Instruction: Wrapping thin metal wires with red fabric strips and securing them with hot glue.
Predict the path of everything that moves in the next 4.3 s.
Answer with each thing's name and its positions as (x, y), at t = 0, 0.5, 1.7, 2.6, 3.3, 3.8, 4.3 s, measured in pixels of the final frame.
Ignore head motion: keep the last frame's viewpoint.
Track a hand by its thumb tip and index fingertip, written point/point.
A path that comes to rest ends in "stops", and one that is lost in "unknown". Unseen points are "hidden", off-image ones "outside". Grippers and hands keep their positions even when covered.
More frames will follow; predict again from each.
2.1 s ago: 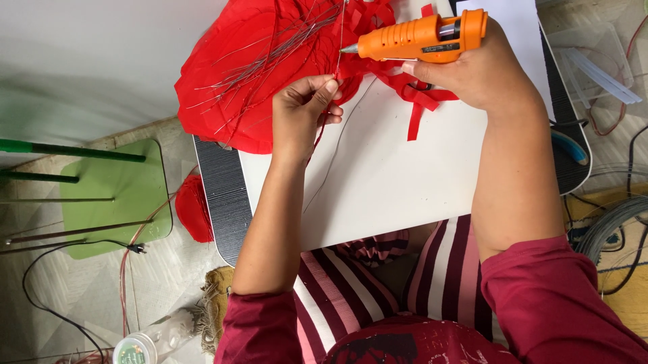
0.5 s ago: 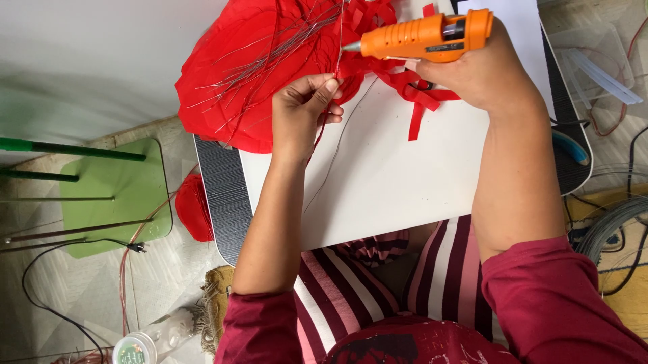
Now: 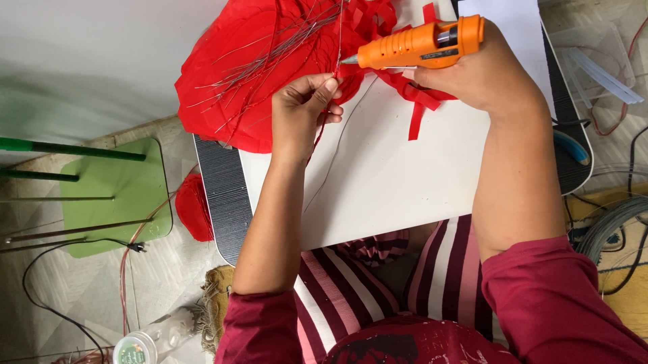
orange hot glue gun: (425, 45) (430, 33) (527, 10) (518, 13) (532, 4) (534, 21) (532, 25)
thin wire partly wrapped in red: (336, 78) (339, 79) (344, 82) (353, 82) stops
red fabric strip: (352, 72) (355, 67) (361, 73) (369, 74) stops
left hand: (333, 83)/(337, 82) (335, 84)/(341, 83) (341, 87)/(345, 83) (349, 90)/(353, 90) stops
right hand: (419, 76)/(432, 67) (410, 64)/(429, 52) (512, 24)/(542, 11) (519, 57)/(548, 35) (520, 17)/outside (536, 51)/(551, 45) (417, 56)/(403, 19)

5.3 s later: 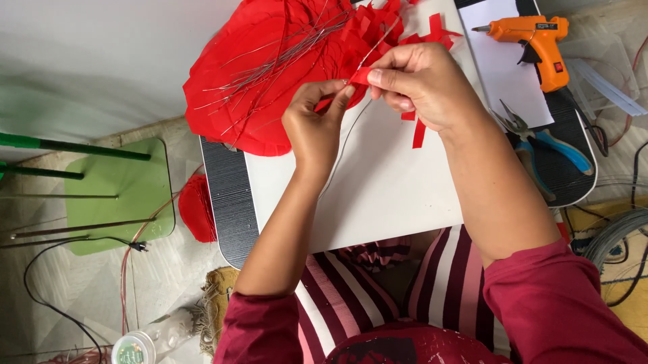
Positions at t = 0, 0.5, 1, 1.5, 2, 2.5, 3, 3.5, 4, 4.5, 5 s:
thin wire partly wrapped in red: (349, 83) (350, 92) (361, 88) (366, 92) (365, 95) (364, 93) (366, 91) (377, 95) (380, 105) (380, 104) (374, 97)
red fabric strip: (364, 76) (365, 83) (379, 83) (397, 79) (398, 84) (385, 76) (392, 78) (395, 86) (413, 79) (423, 72) (425, 61)
left hand: (350, 89)/(344, 87) (360, 93)/(344, 103) (358, 96)/(361, 89) (361, 103)/(360, 97) (365, 104)/(358, 103) (363, 103)/(355, 105) (363, 96)/(353, 102) (375, 111)/(377, 105) (376, 124)/(380, 130) (379, 126)/(369, 125) (364, 118)/(368, 117)
right hand: (369, 77)/(368, 82) (372, 80)/(369, 82) (382, 61)/(390, 89) (404, 48)/(421, 63) (408, 48)/(419, 76) (386, 75)/(389, 73) (384, 85)/(384, 86) (387, 73)/(392, 84) (381, 85)/(391, 90) (391, 77)/(396, 82) (396, 64)/(399, 69)

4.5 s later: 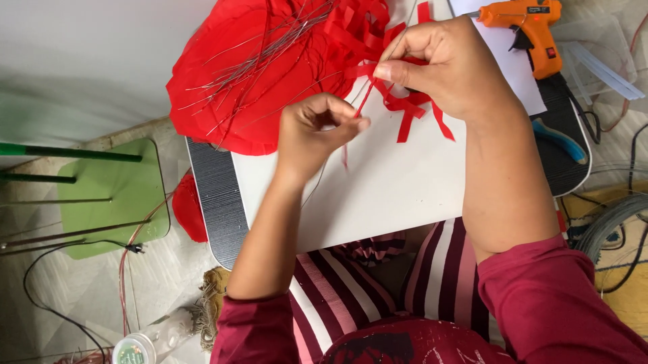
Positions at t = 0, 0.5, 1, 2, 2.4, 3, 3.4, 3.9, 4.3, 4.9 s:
orange hot glue gun: (526, 22) (526, 22) (526, 22) (526, 22) (526, 22) (529, 16) outside (430, 30) (408, 51) (412, 46)
thin wire partly wrapped in red: (364, 99) (359, 91) (355, 93) (346, 94) (344, 92) (329, 81) (317, 79) stops
red fabric strip: (407, 64) (410, 52) (388, 69) (378, 75) (363, 78) (347, 70) (335, 63) (328, 64) (329, 76) (333, 72)
left hand: (364, 122)/(354, 122) (350, 114)/(354, 112) (350, 117)/(354, 82) (347, 102)/(335, 75) (344, 98)/(342, 93) (328, 91)/(326, 85) (317, 90)/(315, 81) (312, 89)/(313, 82) (313, 88)/(313, 82) (318, 91)/(318, 83)
right hand: (374, 70)/(380, 76) (380, 56)/(383, 61) (356, 70)/(362, 78) (353, 84)/(354, 86) (360, 76)/(365, 75) (529, 41)/(575, 13) (541, 22)/(561, 4) (423, 66)/(429, 58) (407, 78)/(417, 74) (409, 71)/(411, 58)

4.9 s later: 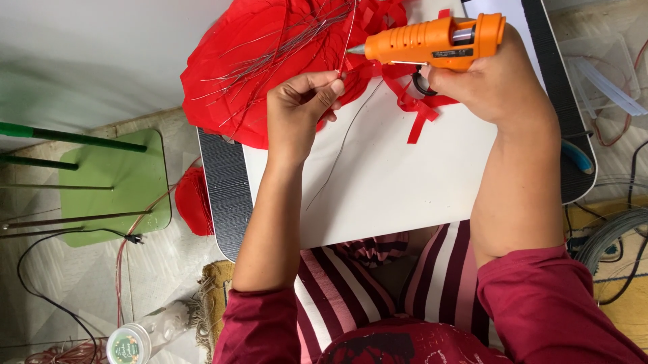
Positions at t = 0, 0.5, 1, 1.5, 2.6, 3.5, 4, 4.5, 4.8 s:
orange hot glue gun: (437, 43) (439, 43) (439, 40) (444, 34) (437, 38) (449, 24) (443, 34) (436, 47) (446, 40)
right hand: (430, 70)/(433, 57) (423, 71)/(434, 57) (425, 68)/(444, 60) (418, 65)/(429, 45) (414, 64)/(429, 44) (420, 51)/(439, 38) (417, 63)/(441, 45) (419, 73)/(443, 64) (421, 68)/(447, 56)

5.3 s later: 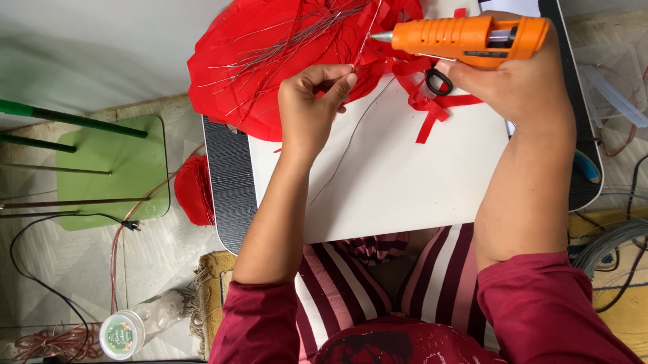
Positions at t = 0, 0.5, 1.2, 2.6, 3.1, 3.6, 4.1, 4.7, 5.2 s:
orange hot glue gun: (470, 39) (581, 45) (542, 39) (553, 45) stops
thin wire partly wrapped in red: (353, 69) (352, 69) (354, 72) (386, 85) (376, 82) (379, 81) (385, 91) stops
red fabric strip: (372, 56) (373, 60) (376, 64) (405, 81) (397, 75) (411, 73) (414, 77) stops
left hand: (352, 77)/(353, 72) (352, 76)/(350, 72) (355, 80)/(352, 74) (380, 102)/(383, 93) (376, 91)/(371, 83) (380, 92)/(371, 82) (386, 101)/(382, 94) (383, 103)/(384, 95) (383, 95)/(387, 88)
right hand: (437, 65)/(457, 41) (577, 3)/outside (541, 36)/(594, 34) (410, 75)/(398, 73) (405, 72)/(411, 80) (415, 47)/(422, 73) (415, 51)/(421, 60) (414, 55)/(416, 61) (417, 53)/(411, 50)

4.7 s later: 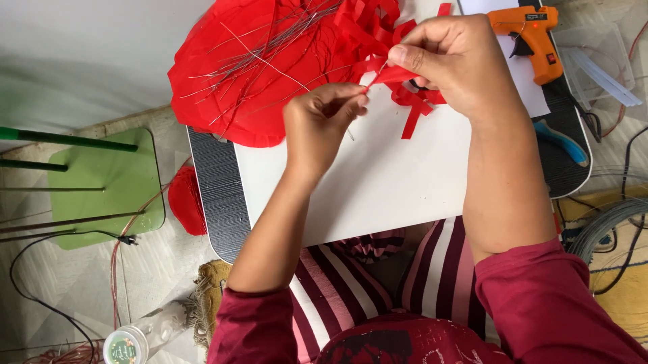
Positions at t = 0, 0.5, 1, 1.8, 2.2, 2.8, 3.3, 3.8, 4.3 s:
thin wire partly wrapped in red: (367, 89) (364, 87) (373, 89) (371, 83) (369, 90) (366, 94) (372, 92) (377, 105) (372, 91)
red fabric strip: (395, 75) (394, 70) (402, 69) (404, 70) (397, 77) (399, 80) (414, 71) (409, 78) (400, 76)
left hand: (363, 101)/(363, 93) (362, 92)/(366, 85) (368, 101)/(369, 93) (361, 92)/(366, 92) (359, 100)/(361, 99) (362, 103)/(357, 85) (368, 109)/(370, 100) (371, 119)/(380, 119) (365, 104)/(366, 93)
right hand: (390, 50)/(392, 56) (392, 48)/(386, 45) (399, 44)/(393, 43) (401, 48)/(405, 60) (389, 59)/(404, 76) (388, 73)/(400, 68) (394, 80)/(398, 74) (387, 95)/(390, 83) (407, 71)/(401, 75)

